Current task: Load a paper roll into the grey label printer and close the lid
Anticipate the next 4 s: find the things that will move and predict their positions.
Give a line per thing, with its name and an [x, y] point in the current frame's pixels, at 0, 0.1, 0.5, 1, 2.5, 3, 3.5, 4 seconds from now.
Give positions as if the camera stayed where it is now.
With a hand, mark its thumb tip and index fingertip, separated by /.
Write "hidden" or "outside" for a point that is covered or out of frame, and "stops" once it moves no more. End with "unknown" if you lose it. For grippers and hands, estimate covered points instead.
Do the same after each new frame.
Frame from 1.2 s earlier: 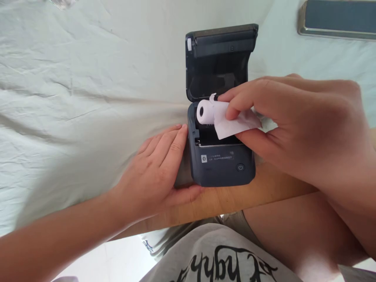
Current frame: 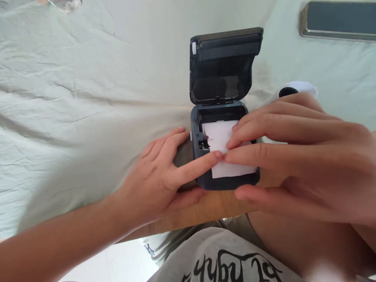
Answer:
white paper roll with narrow core: [226, 139] [227, 139] [220, 142] [231, 165] stops
left hand: [202, 183]/[218, 148] [199, 180]/[219, 156] [191, 177]/[216, 163] [195, 178]/[214, 159] [201, 182]/[200, 129] [200, 176]/[211, 126] [209, 185]/[198, 126] [211, 190]/[200, 127]
right hand: [232, 171]/[239, 171] [236, 176]/[243, 170] [248, 111]/[227, 52] unknown

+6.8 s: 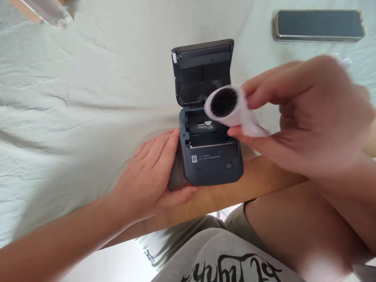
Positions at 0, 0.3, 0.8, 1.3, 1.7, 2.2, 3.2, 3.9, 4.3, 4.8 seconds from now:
white paper roll with wide black core: [234, 112] [213, 113] [207, 140] [210, 141] [212, 157] stops
left hand: [194, 182]/[185, 126] [194, 183]/[186, 125] [189, 181]/[201, 149] [185, 179]/[202, 159] [192, 180]/[197, 139] [190, 178]/[196, 140] [194, 182]/[197, 138] [200, 189]/[181, 130] [195, 185]/[182, 131] [195, 180]/[184, 135]
right hand: [224, 122]/[228, 109] [215, 111]/[212, 118] [208, 169]/[211, 166] [247, 96]/[259, 68] [211, 133]/[204, 102] [211, 132]/[198, 113] [219, 115]/[246, 132] [216, 110]/[248, 127] [216, 128]/[250, 134] [218, 129]/[246, 129]

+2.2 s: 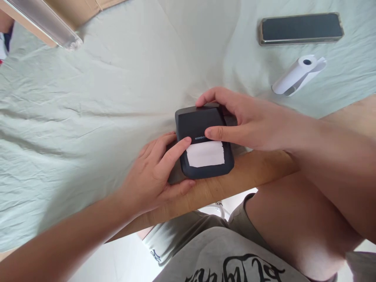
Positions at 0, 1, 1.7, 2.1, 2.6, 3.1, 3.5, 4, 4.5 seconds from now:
left hand: [189, 174]/[192, 139] [191, 177]/[192, 138] [197, 183]/[178, 132] [192, 180]/[178, 132] [192, 176]/[181, 136] [192, 176]/[180, 139] [194, 176]/[185, 153] [186, 172]/[182, 134] [190, 170]/[179, 133]
right hand: [203, 131]/[192, 115] [209, 116]/[236, 130] [207, 112]/[236, 125] [207, 127]/[237, 130] [209, 128]/[232, 127] [211, 131]/[233, 130] [212, 137]/[228, 133] [211, 138]/[232, 130] [207, 143]/[246, 122]

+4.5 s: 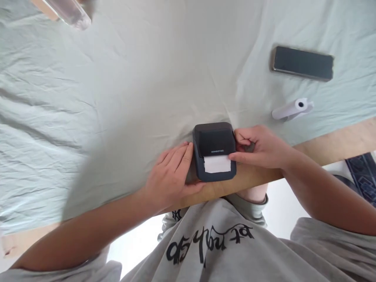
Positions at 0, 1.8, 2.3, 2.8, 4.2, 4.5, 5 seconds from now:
white paper roll with narrow core: [291, 109] [291, 109] [299, 110] [232, 152] [221, 169] stops
left hand: [203, 175]/[199, 145] [202, 176]/[199, 142] [204, 176]/[199, 145] [206, 181]/[202, 143] [199, 181]/[215, 173] [194, 177]/[210, 165] [194, 174]/[200, 145]
right hand: [223, 159]/[254, 147] [264, 134]/[287, 105] [283, 115]/[311, 97] [236, 154]/[230, 150] [237, 142]/[243, 134] [237, 160]/[220, 155] [241, 160]/[223, 147]

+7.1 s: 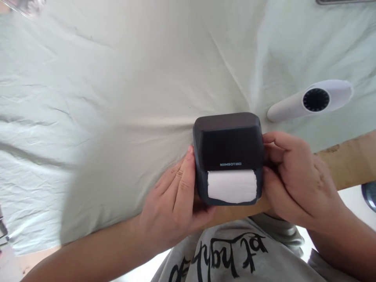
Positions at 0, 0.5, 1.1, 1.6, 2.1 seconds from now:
grey label printer: [228, 159] [228, 162] [226, 165] [224, 169] [226, 171]
white paper roll with narrow core: [231, 186] [231, 186] [231, 159] hidden hidden
left hand: [213, 190]/[200, 146] [207, 195]/[207, 159] [204, 196]/[202, 162] [203, 197]/[200, 161] [186, 198]/[164, 230]
right hand: [263, 164]/[248, 141] [257, 159]/[261, 130] [237, 142]/[227, 140] [290, 144]/[283, 93] unknown

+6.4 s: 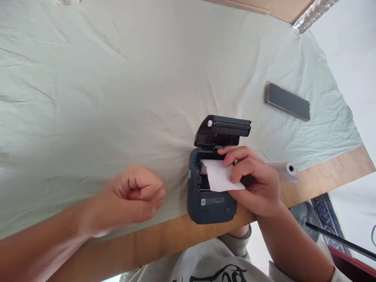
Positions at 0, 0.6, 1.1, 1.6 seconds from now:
white paper roll with wide black core: [221, 173] [215, 184] [216, 203] [216, 204]
left hand: [153, 189]/[127, 198] [181, 214]/[201, 203] [178, 212]/[201, 202] [179, 208]/[201, 181]
right hand: [219, 179]/[229, 186] [238, 172]/[239, 164] [228, 163]/[225, 145] [214, 176]/[211, 154]

